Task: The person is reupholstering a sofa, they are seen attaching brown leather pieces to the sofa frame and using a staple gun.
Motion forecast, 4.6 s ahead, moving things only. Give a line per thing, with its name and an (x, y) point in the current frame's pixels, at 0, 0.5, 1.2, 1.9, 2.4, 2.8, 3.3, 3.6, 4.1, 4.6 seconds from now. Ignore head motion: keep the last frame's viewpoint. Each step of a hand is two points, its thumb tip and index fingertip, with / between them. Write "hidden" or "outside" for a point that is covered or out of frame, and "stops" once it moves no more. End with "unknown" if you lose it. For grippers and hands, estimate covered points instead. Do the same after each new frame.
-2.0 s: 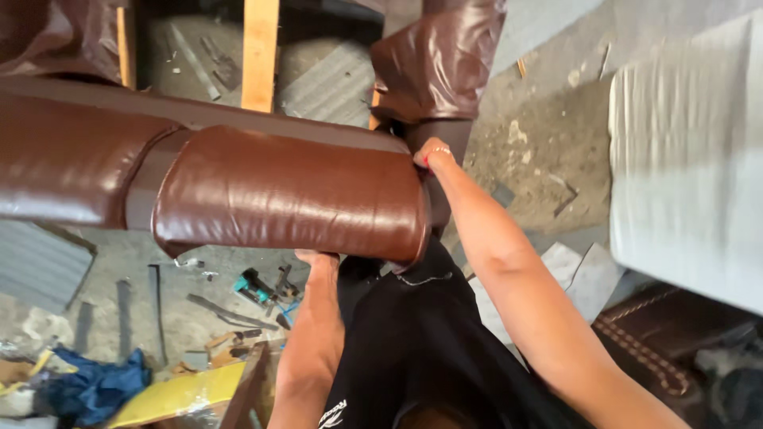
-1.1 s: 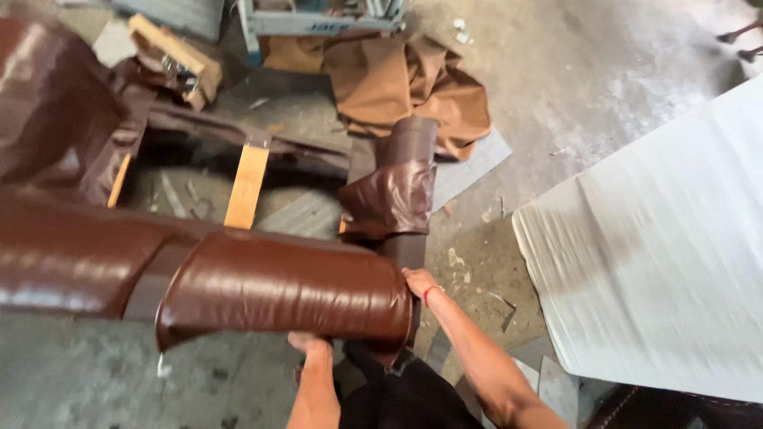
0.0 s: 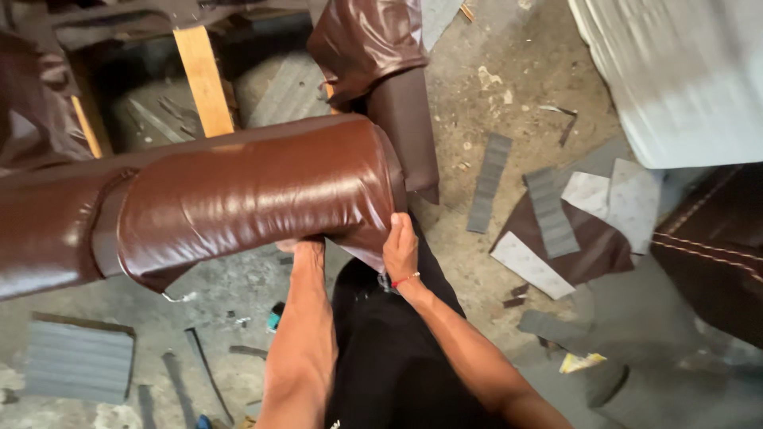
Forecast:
brown leather cover panel: (262, 197) (262, 188) (261, 205) (254, 198) (296, 195) (283, 192) (265, 195) (274, 194) (243, 201) (232, 190)
right hand: (398, 216)/(395, 217) (389, 227)/(390, 227) (369, 235)/(364, 231) (379, 162)/(379, 171) (301, 133)/(311, 122) (183, 148)/(187, 144) (180, 148)/(177, 153) (170, 149)/(168, 146) (262, 215)/(223, 182) (288, 233)/(240, 214)

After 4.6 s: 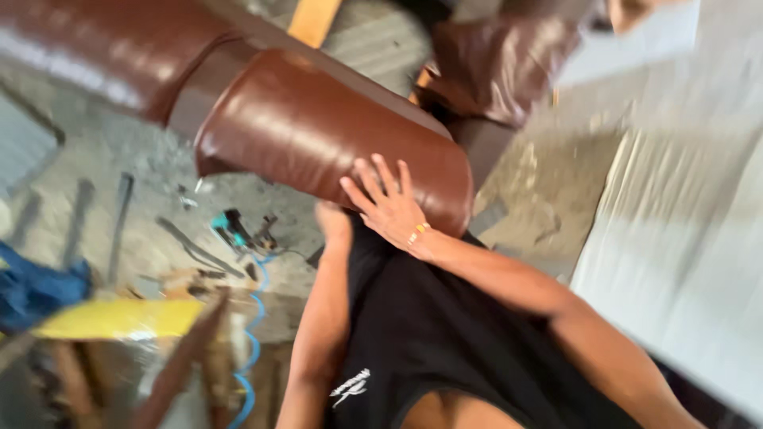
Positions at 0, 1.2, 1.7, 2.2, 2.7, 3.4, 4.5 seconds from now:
brown leather cover panel: (334, 141) (344, 153) (346, 155) (422, 153) (363, 153) (352, 157) (323, 144)
left hand: (338, 189)/(343, 183) (287, 53)/(272, 48) (279, 54)/(267, 47) (467, 142)/(461, 138) (292, 57)/(265, 38) (264, 48)/(256, 41) (224, 36)/(213, 28)
right hand: (365, 216)/(348, 181) (365, 204)/(358, 170) (367, 204)/(361, 166) (391, 211)/(383, 188) (480, 159)/(486, 150) (475, 149)/(482, 142) (465, 148)/(471, 138)

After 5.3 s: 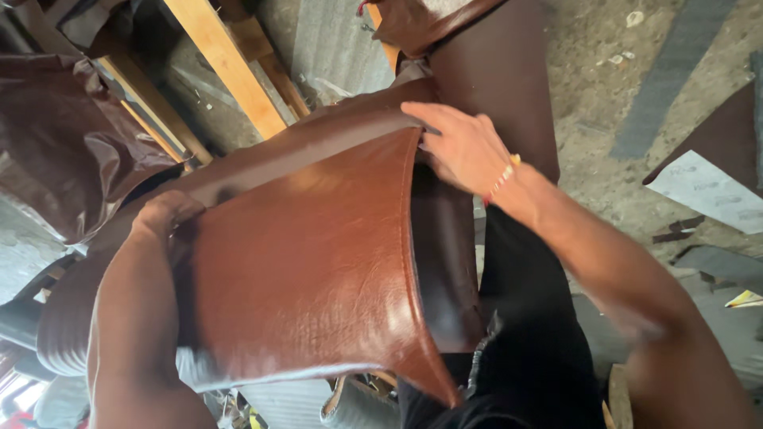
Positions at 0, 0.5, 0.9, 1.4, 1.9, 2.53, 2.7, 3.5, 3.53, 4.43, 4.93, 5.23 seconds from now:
brown leather cover panel: (304, 262) (303, 265) (305, 268) (324, 272) (321, 286) (317, 305) (324, 298) (329, 289) (330, 289) (299, 290) (326, 250) (317, 268)
left hand: (188, 220)/(193, 219) (195, 217)/(194, 218) (207, 218)/(195, 216) (216, 215)/(192, 223) (216, 213)/(192, 219) (439, 183)/(437, 160) (438, 182)/(438, 162) (429, 162)/(412, 147) (428, 162)/(411, 147) (409, 241)/(404, 199) (373, 398)/(377, 386) (360, 351)/(361, 326)
right hand: (433, 151)/(427, 145) (430, 156)/(424, 149) (431, 156)/(426, 154) (459, 242)/(463, 248) (467, 387)/(469, 366) (463, 342)/(467, 335) (454, 330)/(460, 332) (440, 317)/(439, 324) (439, 318)/(438, 326) (457, 323)/(458, 315) (485, 306)/(483, 297) (486, 309)/(496, 309)

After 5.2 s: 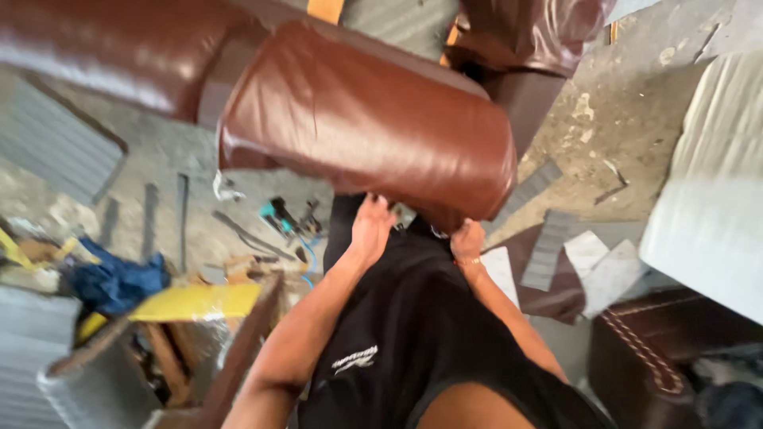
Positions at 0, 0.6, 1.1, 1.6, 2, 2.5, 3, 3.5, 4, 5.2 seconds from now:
brown leather cover panel: (367, 125) (363, 135) (363, 138) (375, 117) (353, 131) (353, 146) (373, 141) (430, 61) (400, 96) (423, 61)
dark gray foam padding sheet: hidden hidden hidden hidden hidden hidden hidden (350, 120) (340, 113) (354, 80)
left hand: (378, 198)/(379, 186) (353, 185)/(361, 173) (335, 171)/(368, 159) (364, 151)/(376, 142) (355, 172)/(371, 159) (379, 173)/(383, 162) (388, 149)/(392, 129) (385, 137)/(372, 136) (396, 119)/(399, 126) (418, 81)/(348, 62)
right hand: (464, 218)/(463, 225) (458, 199)/(457, 203) (476, 223)/(478, 228) (398, 53)/(409, 52) (373, 121)/(363, 82) (382, 157)/(364, 113) (386, 146)/(377, 132) (446, 35)/(441, 51) (429, 66)/(402, 60) (428, 69)/(428, 53)

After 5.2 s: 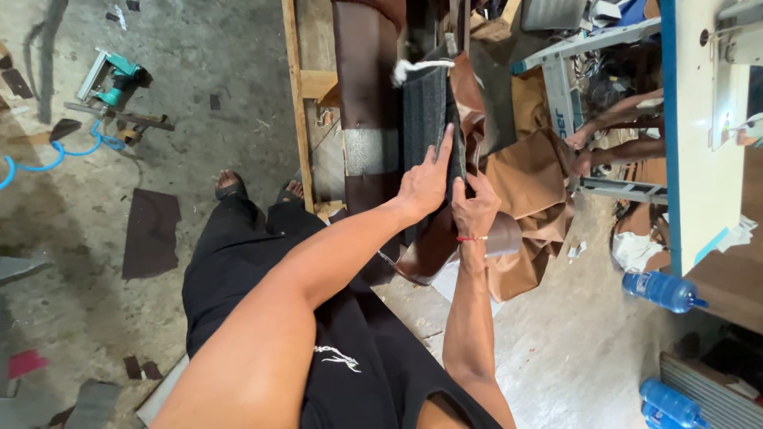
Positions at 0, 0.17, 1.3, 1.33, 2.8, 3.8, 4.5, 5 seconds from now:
brown leather cover panel: (463, 173) (461, 170) (368, 150) (369, 151) (358, 151) (340, 157) (392, 132) (376, 156)
dark gray foam padding sheet: (429, 133) (427, 131) (352, 166) (352, 165) hidden hidden hidden hidden
left hand: (442, 176)/(444, 126) (432, 177)/(437, 128) (349, 171)/(344, 166) (347, 171)/(344, 166) (331, 156)/(327, 156) (306, 142)/(316, 141) (337, 140)/(367, 129) (341, 130)/(342, 127)
right hand: (462, 178)/(466, 174) (456, 179)/(462, 174) (355, 184)/(362, 173) (353, 185)/(359, 173) (353, 195)/(369, 163) (388, 169)/(395, 167) (364, 148)/(390, 125) (401, 238)/(421, 239)

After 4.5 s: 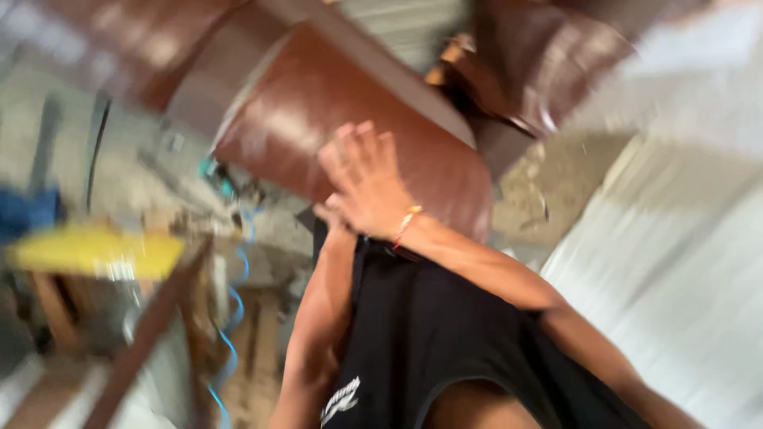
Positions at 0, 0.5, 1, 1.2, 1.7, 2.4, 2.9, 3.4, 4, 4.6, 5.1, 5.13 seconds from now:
brown leather cover panel: (352, 137) (369, 151) (394, 162) (380, 157) (365, 149) (354, 141) (343, 162) (350, 179) (371, 160) (379, 149) stops
left hand: (315, 199)/(329, 157) (324, 145)/(328, 124) (347, 140)/(349, 123) (348, 141)/(349, 125) (342, 146)/(337, 132) (339, 152)/(351, 144) (312, 187)/(339, 178) (275, 98)/(251, 79) (284, 43)/(269, 43) (315, 1)/(311, 4) (318, 6)/(311, 0) (318, 9)/outside
right hand: (333, 206)/(333, 159) (454, 222)/(482, 200) (460, 269)/(484, 265) (443, 273)/(452, 269) (495, 215)/(493, 211) (370, 163)/(382, 112) (345, 207)/(335, 161) (343, 209)/(355, 151) (414, 198)/(439, 171) (421, 216)/(444, 191) (429, 216)/(449, 192) (430, 216)/(450, 192)

